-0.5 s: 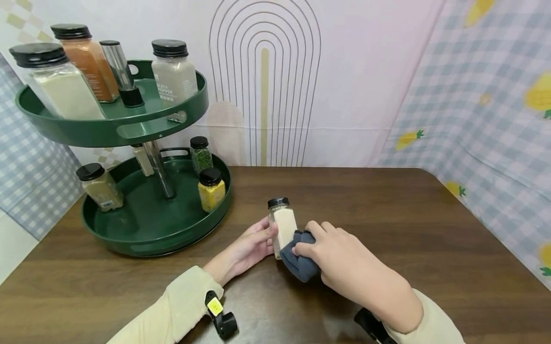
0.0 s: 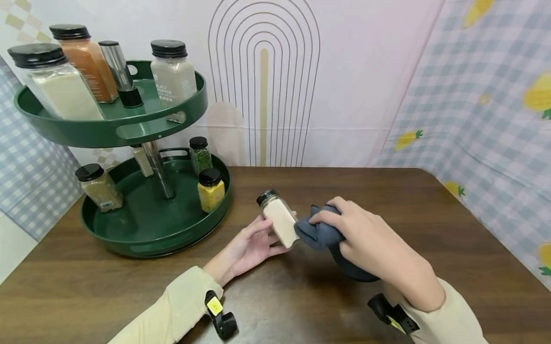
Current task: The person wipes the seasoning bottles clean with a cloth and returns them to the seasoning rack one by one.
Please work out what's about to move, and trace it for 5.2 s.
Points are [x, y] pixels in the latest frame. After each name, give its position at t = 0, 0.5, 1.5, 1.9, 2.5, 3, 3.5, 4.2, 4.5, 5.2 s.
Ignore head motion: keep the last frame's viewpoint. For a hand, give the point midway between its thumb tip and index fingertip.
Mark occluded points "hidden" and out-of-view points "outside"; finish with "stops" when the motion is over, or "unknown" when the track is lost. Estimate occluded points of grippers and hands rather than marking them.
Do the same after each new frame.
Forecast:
small glass bottle of cream powder with black lid: [280, 219] [293, 234] [286, 222] [282, 221] [289, 233] [282, 223] [284, 229] [287, 230] [288, 226] [285, 233]
dark blue-gray cloth: [325, 234] [309, 222] [307, 249] [319, 237] [307, 233] [322, 264] [316, 226] [315, 237] [332, 256] [311, 230]
left hand: [280, 213] [287, 222] [281, 214] [282, 215] [290, 226] [282, 215] [285, 220] [286, 221] [283, 215] [284, 224]
right hand: [328, 228] [313, 215] [312, 248] [323, 234] [314, 231] [326, 257] [319, 220] [318, 231] [332, 247] [317, 225]

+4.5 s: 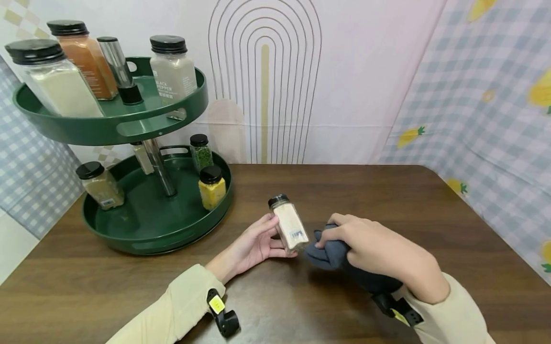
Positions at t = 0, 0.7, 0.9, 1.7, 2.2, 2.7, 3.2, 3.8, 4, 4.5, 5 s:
small glass bottle of cream powder with black lid: [289, 224] [287, 230] [287, 233] [288, 229] [291, 235] [286, 227] [289, 235] [282, 228] [282, 227] [276, 214] [287, 228]
dark blue-gray cloth: [334, 253] [313, 227] [307, 235] [336, 231] [312, 229] [332, 249] [309, 225] [305, 246] [309, 254] [329, 236] [319, 223]
left hand: [284, 213] [286, 222] [288, 228] [285, 221] [289, 224] [285, 219] [286, 218] [282, 215] [283, 214] [276, 207] [289, 227]
right hand: [335, 245] [319, 223] [312, 231] [339, 229] [317, 222] [335, 240] [314, 217] [308, 241] [315, 250] [331, 228] [319, 217]

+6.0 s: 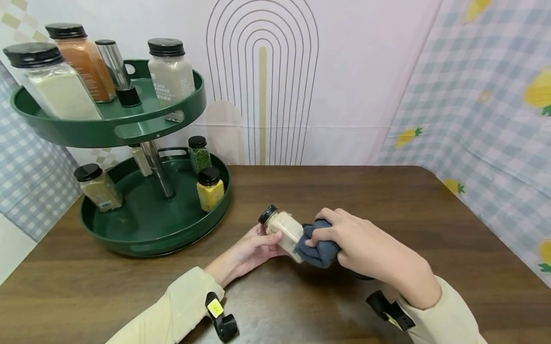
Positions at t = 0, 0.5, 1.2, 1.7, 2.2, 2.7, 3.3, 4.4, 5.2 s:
dark blue-gray cloth: [321, 247] [324, 225] [311, 251] [318, 220] [314, 235] [329, 248] [314, 232] [302, 226] [310, 250]
left hand: [290, 224] [289, 223] [283, 215] [286, 221] [290, 225] [281, 216] stops
right hand: [327, 246] [330, 223] [319, 250] [326, 217] [318, 230] [329, 241] [318, 226] [309, 224] [319, 248]

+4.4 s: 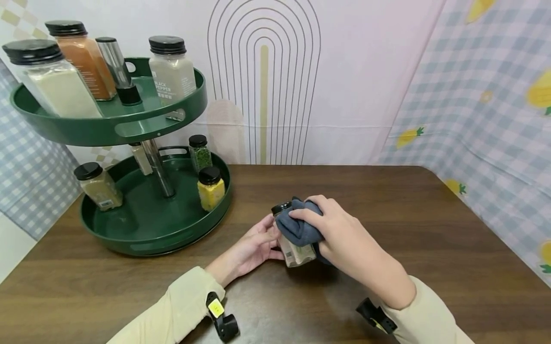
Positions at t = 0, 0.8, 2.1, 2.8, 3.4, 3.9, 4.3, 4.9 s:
small glass bottle of cream powder with black lid: [293, 237] [287, 230] [290, 228] [289, 239] [281, 224] [290, 234] [287, 229] [291, 231]
dark blue-gray cloth: [303, 226] [312, 251] [327, 262] [307, 229] [313, 260] [311, 225] [317, 246] [324, 228]
left hand: [288, 218] [286, 218] [286, 218] [288, 223] [280, 209] [287, 219] stops
right hand: [310, 224] [320, 249] [332, 256] [313, 225] [318, 255] [318, 220] [320, 242] [328, 220]

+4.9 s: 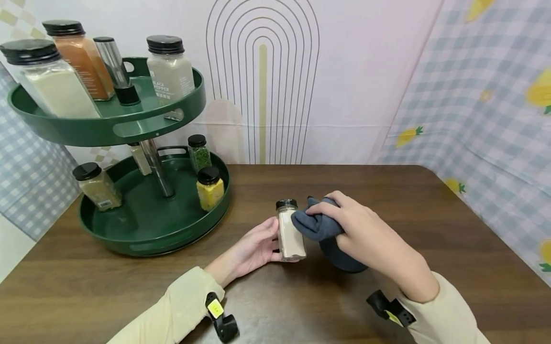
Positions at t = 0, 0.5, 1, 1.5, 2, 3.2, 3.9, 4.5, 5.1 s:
dark blue-gray cloth: [324, 228] [315, 234] [315, 257] [322, 232] [319, 242] [301, 232] [308, 252] [310, 225] [309, 228]
right hand: [327, 220] [318, 228] [321, 255] [324, 228] [321, 236] [308, 231] [316, 250] [315, 216] [313, 225]

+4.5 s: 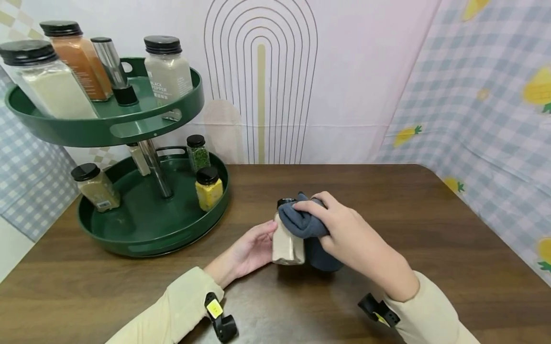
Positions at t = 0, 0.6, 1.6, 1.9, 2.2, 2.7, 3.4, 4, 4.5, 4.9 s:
small glass bottle of cream powder with black lid: [288, 234] [290, 229] [293, 232] [294, 238] [283, 223] [280, 216] [280, 234] [271, 213] [275, 215] [277, 220]
dark blue-gray cloth: [309, 225] [308, 228] [318, 224] [312, 227] [315, 241] [329, 238] [303, 236] [320, 238] [310, 218] [310, 219]
left hand: [285, 223] [285, 219] [284, 223] [284, 227] [278, 218] [276, 212] [281, 217] [264, 204] [270, 208] [271, 213]
right hand: [314, 215] [312, 224] [321, 217] [316, 221] [317, 234] [329, 226] [304, 231] [319, 229] [310, 209] [310, 213]

